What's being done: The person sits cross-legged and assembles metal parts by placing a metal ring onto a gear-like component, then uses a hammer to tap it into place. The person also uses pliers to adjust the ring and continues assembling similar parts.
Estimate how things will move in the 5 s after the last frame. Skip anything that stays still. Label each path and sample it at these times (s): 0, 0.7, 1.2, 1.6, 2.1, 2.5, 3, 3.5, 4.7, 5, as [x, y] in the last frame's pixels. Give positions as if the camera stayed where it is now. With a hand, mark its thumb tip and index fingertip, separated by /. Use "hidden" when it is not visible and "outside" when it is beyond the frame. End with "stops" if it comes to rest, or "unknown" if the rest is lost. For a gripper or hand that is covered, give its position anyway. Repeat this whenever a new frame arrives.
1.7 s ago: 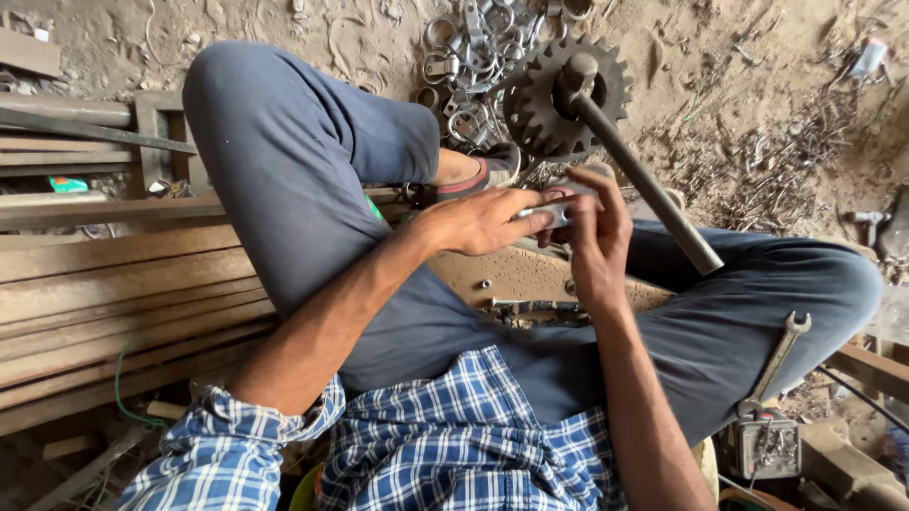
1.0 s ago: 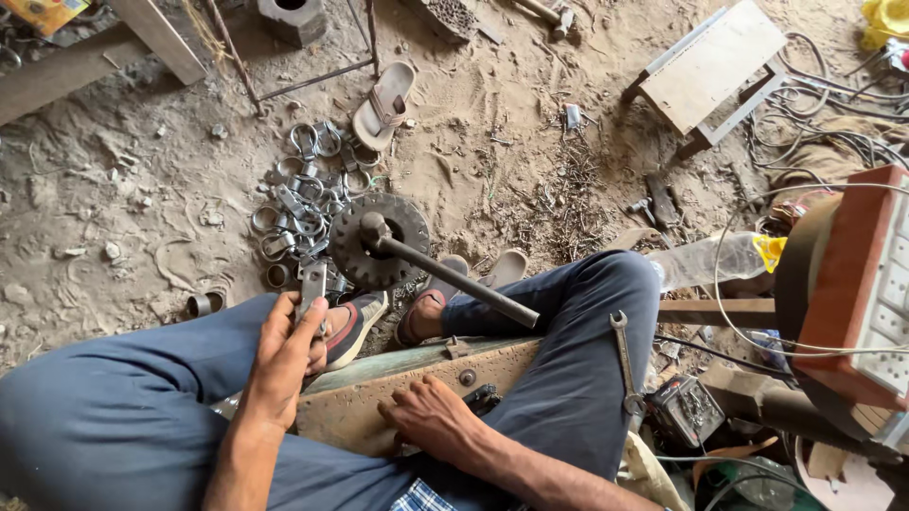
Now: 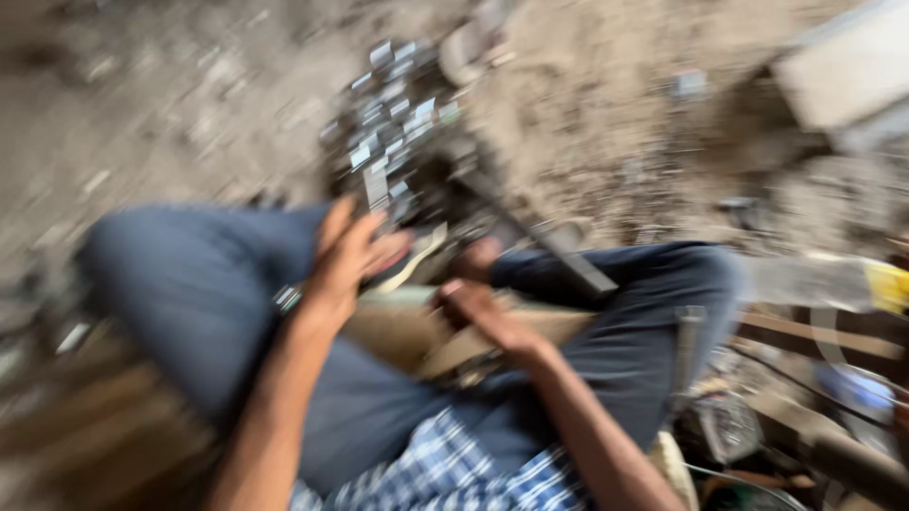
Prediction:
metal ring clamp with flat bracket: [374, 199] [414, 252] [423, 248] [415, 253] [425, 259] [428, 261] [429, 262] [426, 254] [436, 247] [434, 260]
small steel bolt: hidden hidden hidden [473, 272] [459, 263] [454, 260] [452, 262] [448, 257] hidden hidden
left hand: [375, 218]/[379, 212] [402, 235]/[420, 227] [440, 251]/[433, 227] [427, 248]/[429, 231] [434, 255]/[441, 243] [433, 253]/[440, 247] [439, 255]/[441, 250] [440, 257]/[436, 241] [449, 266]/[433, 242] [450, 274]/[441, 241]
right hand: [454, 289]/[438, 306] [447, 281]/[431, 267] [440, 292]/[445, 285] [471, 277]/[456, 266] [477, 264]/[485, 254] [472, 265]/[482, 258] [465, 266]/[478, 262] [465, 261]/[476, 259] [452, 261]/[447, 247] [450, 261]/[443, 258]

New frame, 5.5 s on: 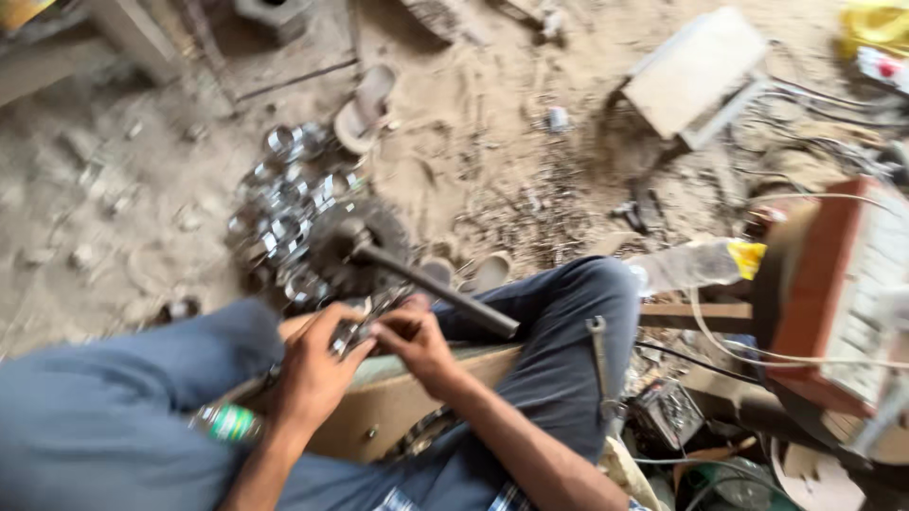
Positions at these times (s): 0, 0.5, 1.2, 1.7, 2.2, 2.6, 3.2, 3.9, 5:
metal ring clamp with flat bracket: [355, 329] [372, 318] [377, 314] [379, 303] [398, 299] [409, 312] [407, 311] [404, 362] [390, 331]
small steel nut: [371, 433] [371, 433] [371, 433] [371, 433] [371, 433] [371, 433] [378, 436] hidden [364, 338]
left hand: [374, 342]/[359, 318] [380, 335]/[370, 312] [379, 325]/[371, 311] [377, 320]/[362, 279] [396, 316]/[389, 276] [355, 341]/[349, 335] [373, 437]/[383, 408] [362, 371]/[357, 363] [380, 347]/[367, 341]
right hand: [375, 329]/[371, 330] [387, 325]/[387, 328] [390, 312]/[382, 321] [398, 310]/[382, 310] [391, 336]/[387, 311] [385, 334]/[386, 306] [386, 330]/[390, 298] [384, 376]/[390, 369] [381, 338]/[381, 301]

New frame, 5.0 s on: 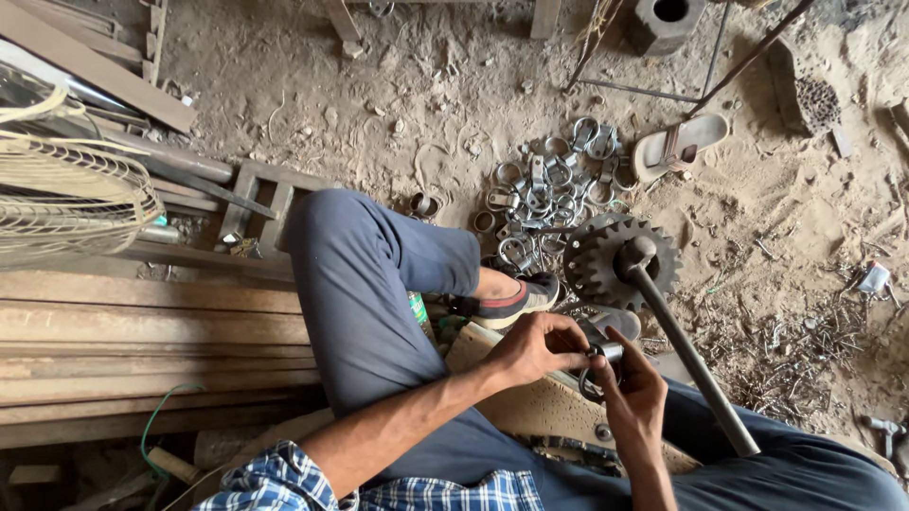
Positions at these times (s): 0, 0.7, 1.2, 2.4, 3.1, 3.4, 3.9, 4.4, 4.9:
left hand: [593, 368]/[582, 353] [585, 355]/[588, 340] [588, 350]/[590, 344] [591, 356]/[593, 342] [586, 358]/[594, 348] [572, 368]/[600, 369] [597, 367]/[606, 352] [598, 367]/[600, 342] [589, 366]/[598, 355]
right hand: [594, 361]/[610, 330] [597, 363]/[627, 326] [592, 368]/[627, 332] [601, 361]/[631, 331] [604, 357]/[601, 337] [605, 361]/[590, 358] [609, 358]/[592, 355] stops

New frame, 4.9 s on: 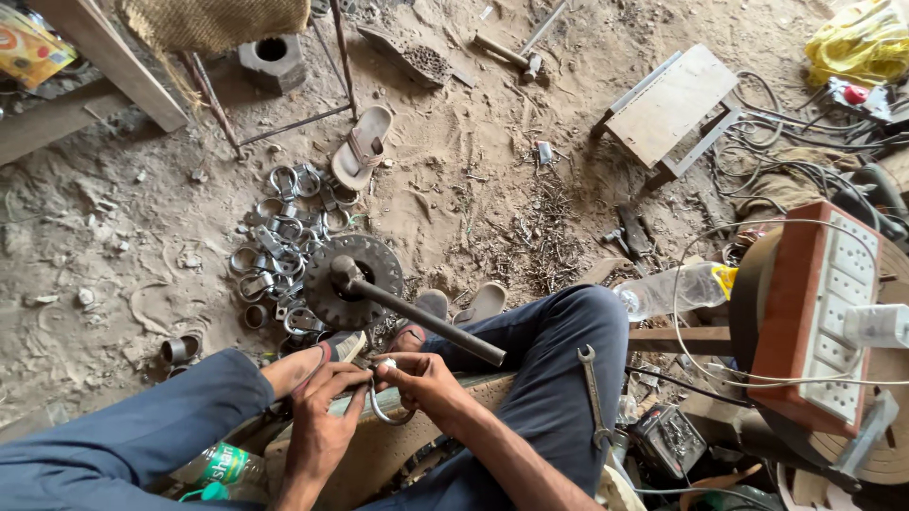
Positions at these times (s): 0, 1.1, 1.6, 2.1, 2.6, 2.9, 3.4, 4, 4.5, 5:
metal ring clamp with flat bracket: [389, 380] [387, 377] [383, 372] [385, 373] [380, 370] [373, 364] [375, 360] [375, 360] [369, 369] [378, 376]
left hand: [366, 387]/[364, 373] [367, 383]/[361, 376] [361, 376]/[357, 374] [365, 387]/[361, 377] [368, 383]/[366, 379] [359, 379]/[362, 378] [360, 379]/[366, 376] [367, 381]/[370, 384] [374, 388]/[363, 392] [382, 395]/[367, 402]
right hand: [382, 367]/[371, 365] [383, 370]/[376, 361] [383, 370]/[376, 353] [381, 369]/[374, 354] [376, 376]/[385, 345] [369, 381]/[373, 346] [374, 391]/[378, 340] [374, 386]/[381, 344] [380, 386]/[370, 344] [383, 393]/[386, 351]

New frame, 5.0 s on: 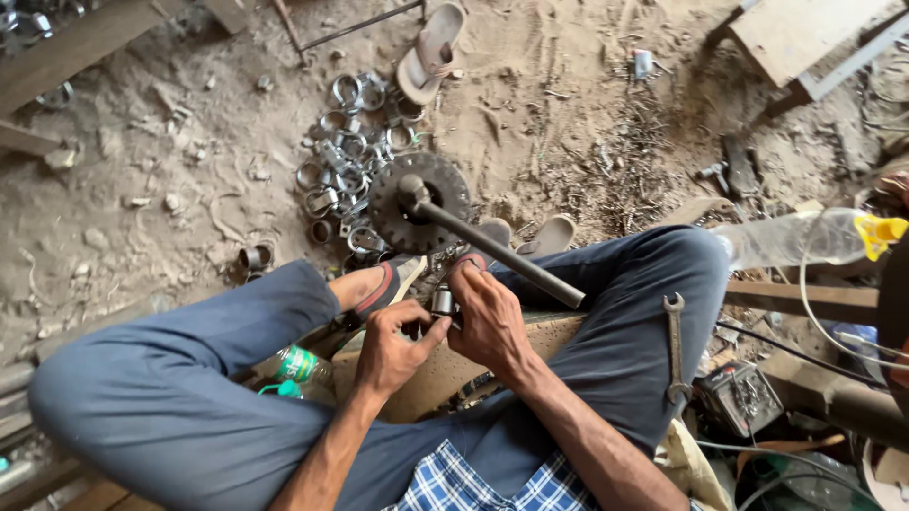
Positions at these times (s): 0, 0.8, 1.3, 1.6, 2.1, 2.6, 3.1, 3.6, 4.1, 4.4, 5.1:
metal ring clamp with flat bracket: [443, 302] [441, 308] [434, 318] [436, 352] [391, 301] [384, 300] [384, 288] [396, 296] [393, 293] [392, 292] [413, 282]
black-handled pliers: [474, 390] [474, 390] [474, 390] [474, 390] [474, 390] [466, 397] [480, 364] [448, 345] [443, 343] [439, 344] [451, 335]
left hand: [447, 322]/[431, 327] [443, 330]/[430, 327] [440, 320]/[434, 290] [443, 333]/[452, 318] [373, 308]/[386, 297] [358, 305]/[387, 286] [387, 296]/[405, 272] [382, 301]/[406, 266] [384, 292]/[413, 264] [388, 297]/[419, 269] [374, 304]/[414, 279]
right hand: [447, 320]/[453, 278] [451, 329]/[454, 295] [456, 347]/[437, 323] [439, 335]/[428, 302] [529, 369]/[514, 349] [484, 389]/[467, 373] [497, 387]/[461, 359] [481, 383]/[460, 361] [476, 374]/[440, 345] [466, 370]/[427, 350] [474, 384]/[455, 354]

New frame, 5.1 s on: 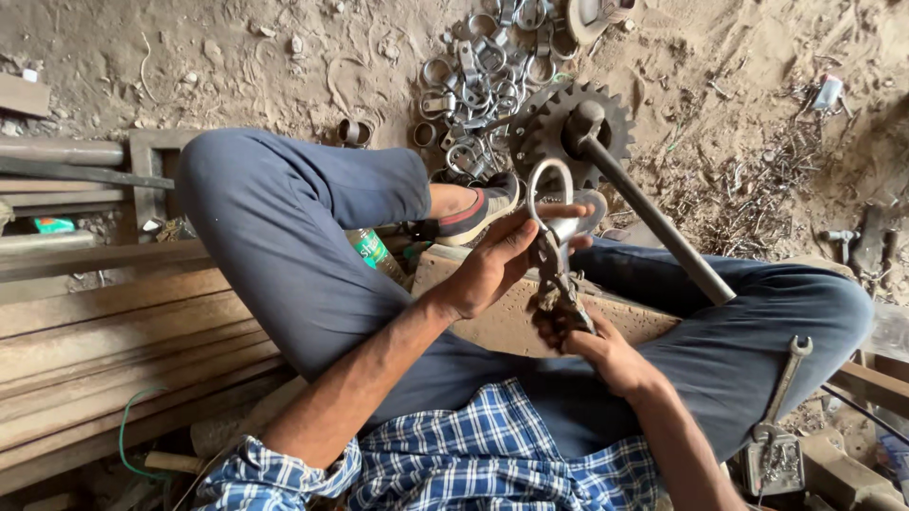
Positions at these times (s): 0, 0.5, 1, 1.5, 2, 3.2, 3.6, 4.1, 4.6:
metal ring clamp with flat bracket: [554, 216] [588, 206] [597, 202] [581, 178] [601, 228] [777, 386] [757, 386] [760, 360] [758, 352]
black-handled pliers: [555, 284] [579, 271] [550, 252] [548, 243] [566, 294] [695, 416] [676, 413] [684, 392] [685, 387]
steel open-ended wrench: [783, 389] [783, 389] [783, 389] [783, 389] [783, 389] [829, 453] [761, 447] [846, 457] [800, 403]
left hand: [530, 220]/[574, 212] [563, 326]/[559, 233] [557, 313]/[544, 239] [564, 291]/[557, 245] [543, 369]/[596, 325] [633, 487]/[700, 485] [642, 479]/[681, 479] [626, 436]/[686, 450] [635, 440]/[691, 447]
right hand: [562, 339]/[542, 304] [568, 315]/[586, 231] [497, 301]/[538, 230] [502, 299]/[553, 205] [764, 389]/[815, 390] [830, 467]/[831, 450] [727, 454]/[750, 452] [851, 464]/[849, 444] [800, 406]/[790, 397]

